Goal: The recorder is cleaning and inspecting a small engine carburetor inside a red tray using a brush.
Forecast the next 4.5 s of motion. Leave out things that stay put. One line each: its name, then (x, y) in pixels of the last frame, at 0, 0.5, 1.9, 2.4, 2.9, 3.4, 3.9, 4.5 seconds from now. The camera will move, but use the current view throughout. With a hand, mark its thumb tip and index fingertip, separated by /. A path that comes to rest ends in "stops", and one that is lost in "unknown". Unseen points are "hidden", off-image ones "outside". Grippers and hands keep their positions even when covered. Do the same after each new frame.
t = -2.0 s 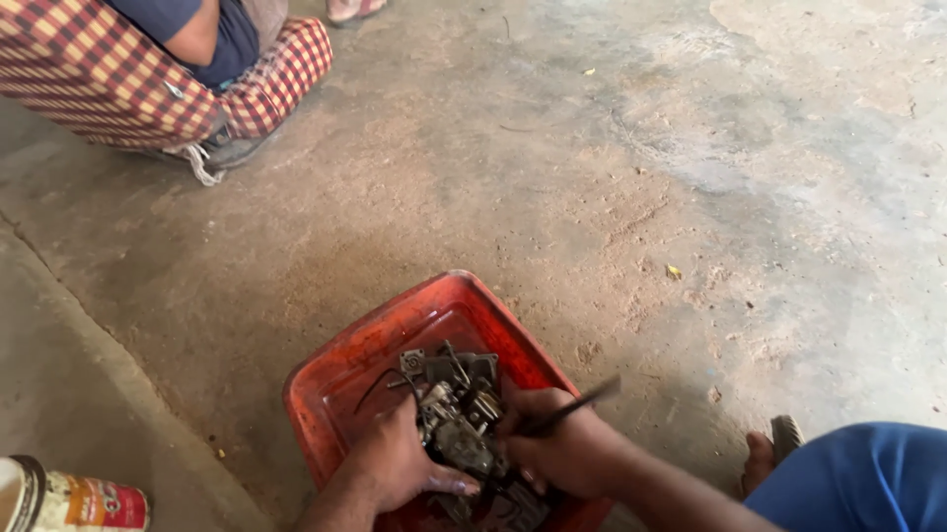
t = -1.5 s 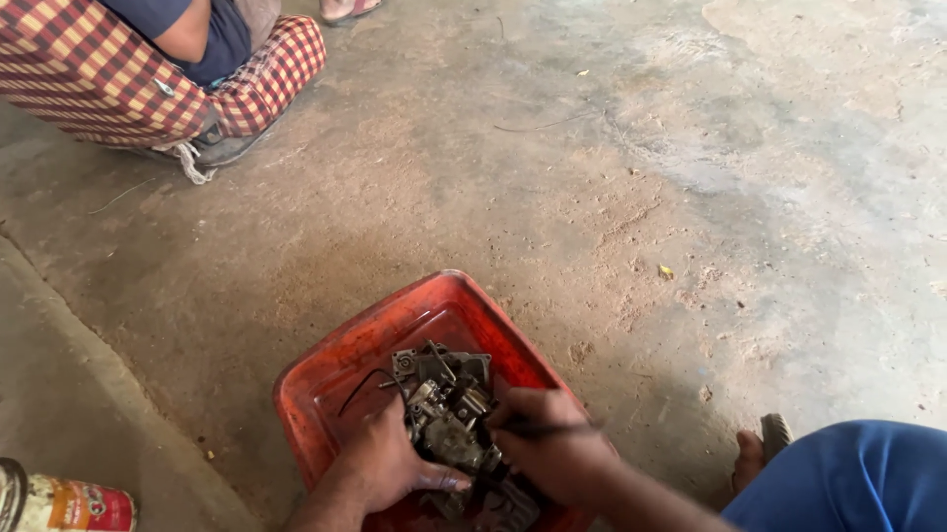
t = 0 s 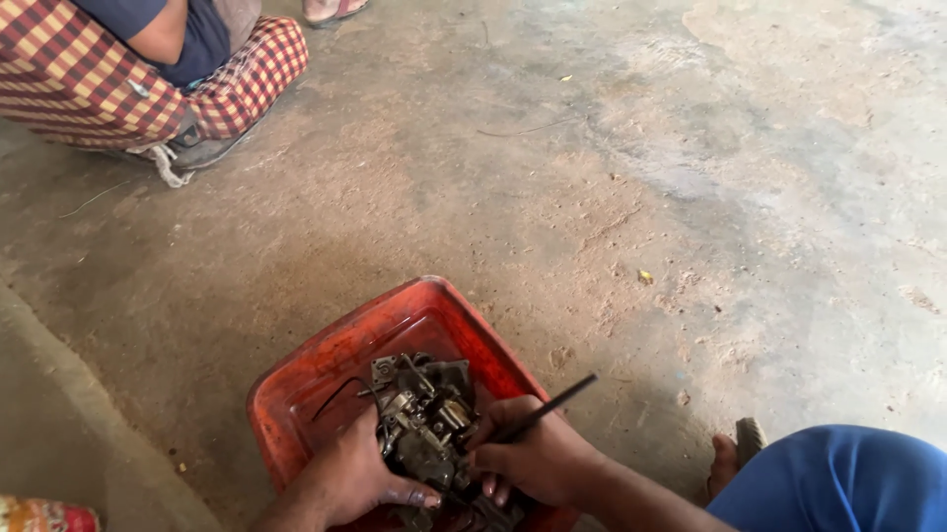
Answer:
metal carburetor: (423, 429) (428, 440) (444, 456) (450, 462) (457, 455) (455, 453) (461, 447) (449, 451)
thin black-handled brush: (533, 417) (523, 433) (529, 393) (494, 397) (483, 389) (479, 403) (501, 368) (507, 368)
left hand: (438, 497)/(402, 408) (440, 501)/(398, 406) (447, 511)/(435, 425) (452, 521)/(439, 425) (454, 515)/(430, 421) (451, 513)/(444, 410) (454, 503)/(444, 399) (457, 515)/(464, 437)
right hand: (475, 461)/(476, 456) (473, 467)/(469, 462) (466, 424)/(465, 419) (463, 433)/(464, 428) (474, 426)/(471, 421) (465, 434)/(461, 431) (479, 355)/(463, 367) (470, 348)/(483, 384)

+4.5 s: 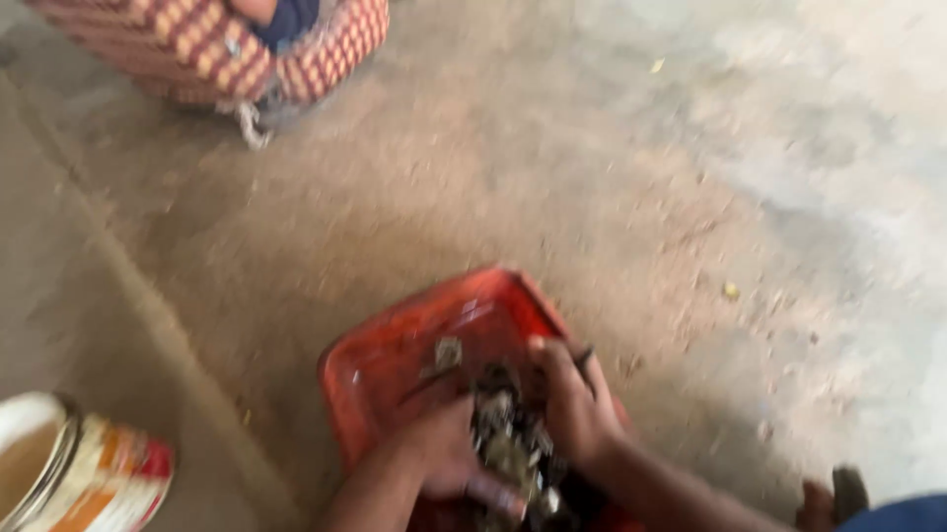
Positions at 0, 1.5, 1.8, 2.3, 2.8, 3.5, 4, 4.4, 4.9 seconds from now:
metal carburetor: (506, 446) (519, 449) (512, 455) (497, 462) (486, 452) (462, 439) (464, 441) (474, 443) (488, 451)
thin black-handled brush: (577, 369) (581, 359) (583, 378) (588, 364) (584, 357) (561, 349) (545, 350) (539, 352) (534, 355)
left hand: (514, 514)/(521, 433) (518, 521)/(510, 422) (515, 522)/(504, 425) (492, 524)/(476, 425) (473, 526)/(473, 432) (454, 489)/(432, 410) (446, 512)/(422, 416) (460, 525)/(461, 445) (479, 521)/(465, 433)
right hand: (538, 343)/(550, 382) (558, 337)/(551, 348) (562, 328)/(574, 367) (581, 321)/(572, 351) (554, 325)/(540, 355) (529, 324)/(545, 360) (527, 315)/(519, 346) (521, 304)/(522, 350) (507, 320)/(511, 357)

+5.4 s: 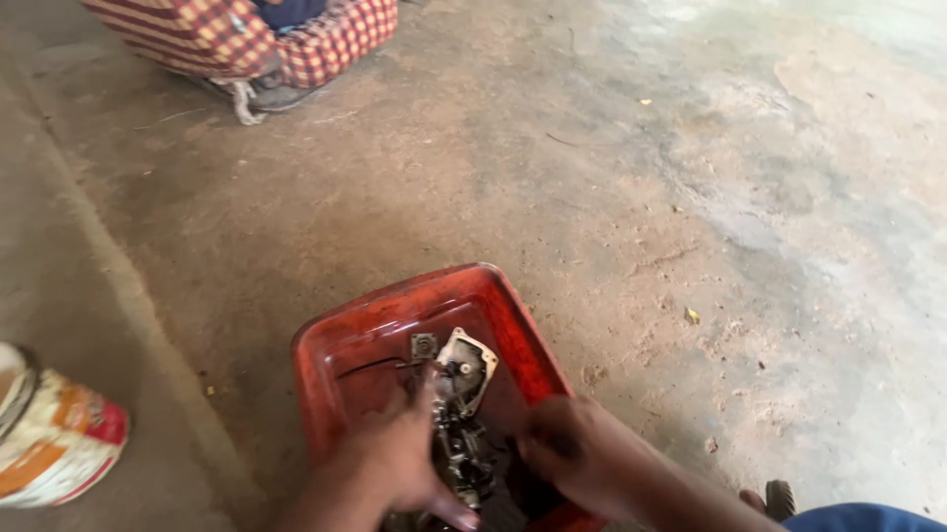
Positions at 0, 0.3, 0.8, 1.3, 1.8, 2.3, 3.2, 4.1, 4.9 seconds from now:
metal carburetor: (459, 429) (455, 437) (465, 447) (469, 455) (473, 458) (481, 454) (480, 452) (481, 449) (478, 459)
thin black-handled brush: (545, 437) (554, 448) (557, 438) (561, 459) (559, 419) (553, 442) (564, 442) (563, 425) (557, 414)
left hand: (469, 530)/(418, 361) (460, 531)/(432, 390) outside/(444, 405) outside/(446, 401) outside/(456, 403) outside/(463, 396) outside/(460, 397) outside/(459, 391) outside/(454, 378)
right hand: (526, 442)/(540, 451) (551, 474)/(544, 465) (522, 457)/(520, 457) (521, 481)/(524, 464) (513, 438)/(520, 427) (504, 462)/(513, 447) (498, 480)/(506, 463) (505, 462)/(515, 449) (496, 437)/(507, 426)

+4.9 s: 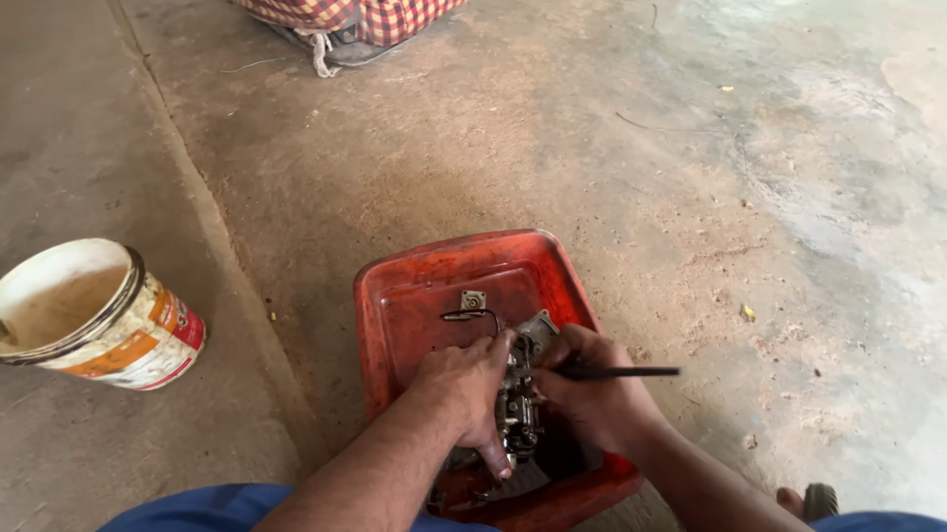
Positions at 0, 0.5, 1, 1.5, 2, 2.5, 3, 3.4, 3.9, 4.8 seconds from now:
thin black-handled brush: (599, 372) (584, 383) (574, 382) (577, 383) (594, 356) (592, 375) (595, 369) (594, 365) (593, 360) (574, 388)
left hand: (504, 484)/(500, 328) (503, 486)/(498, 338) (500, 482)/(492, 345) (505, 489)/(496, 352) (502, 487)/(493, 352) (506, 481)/(494, 339) (505, 479)/(498, 337) (511, 479)/(495, 340) (517, 475)/(496, 340) (516, 470)/(485, 334)
right hand: (537, 385)/(549, 376) (528, 410)/(537, 397) (525, 404)/(536, 387) (532, 396)/(534, 378) (538, 374)/(548, 365) (539, 382)/(547, 376) (540, 364)/(552, 361) (542, 374)/(557, 373) (546, 372)/(554, 369) (552, 444)/(551, 427)

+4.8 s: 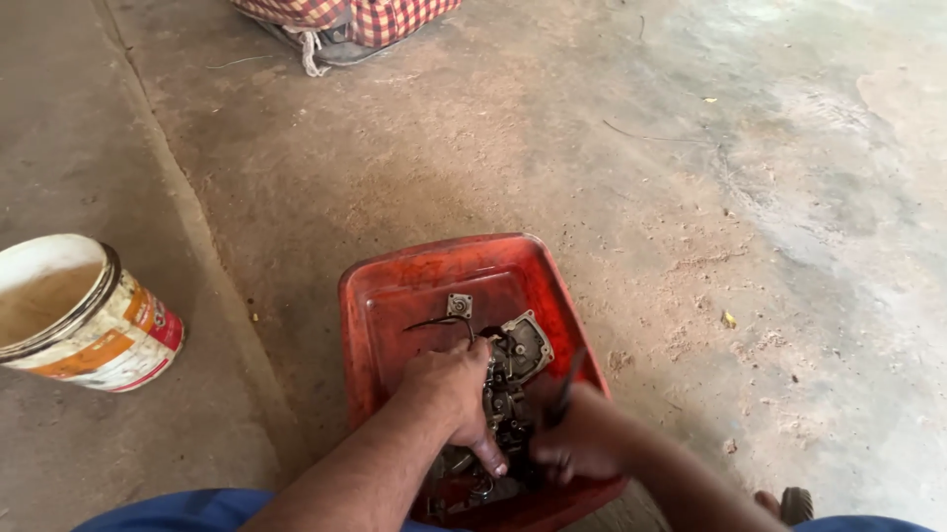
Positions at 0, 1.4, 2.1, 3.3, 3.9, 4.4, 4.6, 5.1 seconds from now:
thin black-handled brush: (562, 396) (569, 393) (568, 397) (630, 419) (643, 389) (687, 362) (714, 358) (647, 389)
left hand: (503, 480)/(472, 340) (498, 473)/(472, 339) (498, 478)/(466, 346) (491, 374)/(436, 373) (498, 384)/(454, 334) (445, 451)/(506, 364) (482, 416)/(476, 378) (484, 437)/(463, 352)
right hand: (539, 454)/(539, 436) (518, 426)/(528, 415) (520, 439)/(533, 422) (572, 420)/(578, 424) (582, 383)/(590, 388) (619, 336)/(614, 347) (657, 321)/(643, 327) (612, 370)/(610, 387)

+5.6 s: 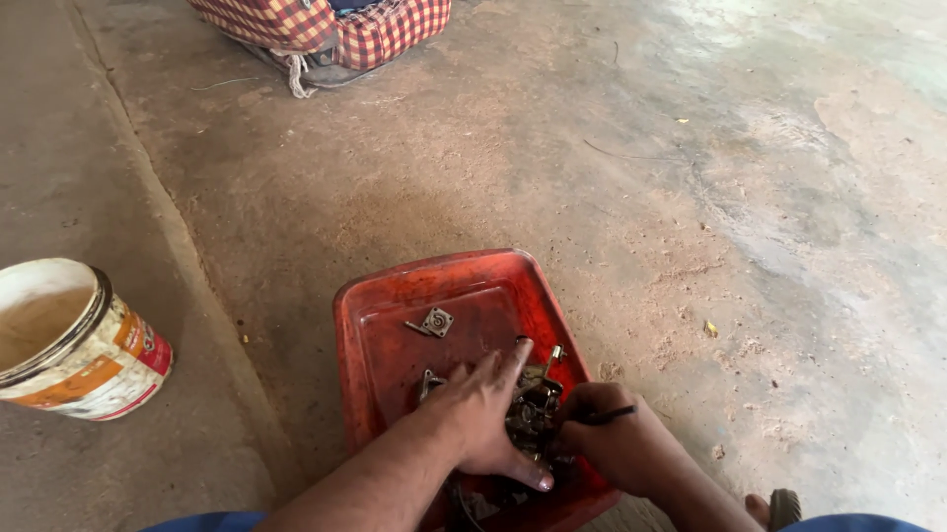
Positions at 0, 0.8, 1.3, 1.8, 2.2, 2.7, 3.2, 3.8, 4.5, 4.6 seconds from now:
metal carburetor: (525, 417) (489, 415) (488, 417) (486, 422) (489, 416) (495, 417) stops
thin black-handled brush: (595, 418) (584, 448) (572, 436) (569, 443) (581, 440) (572, 446) (570, 464) (575, 449) (575, 441) (572, 451)
left hand: (546, 495)/(520, 339) (462, 490)/(508, 348) (463, 497)/(511, 355) (463, 496)/(512, 357) (469, 496)/(515, 356) (468, 497)/(515, 356) (476, 489)/(513, 351) stops
right hand: (561, 433)/(561, 431) (549, 477)/(525, 458) (536, 447)/(522, 428) (525, 447)/(516, 436) (530, 475)/(523, 440) (526, 468)/(516, 455) (528, 455)/(521, 440) (526, 437)/(528, 448) (529, 440)/(535, 450) (540, 439)/(553, 449)

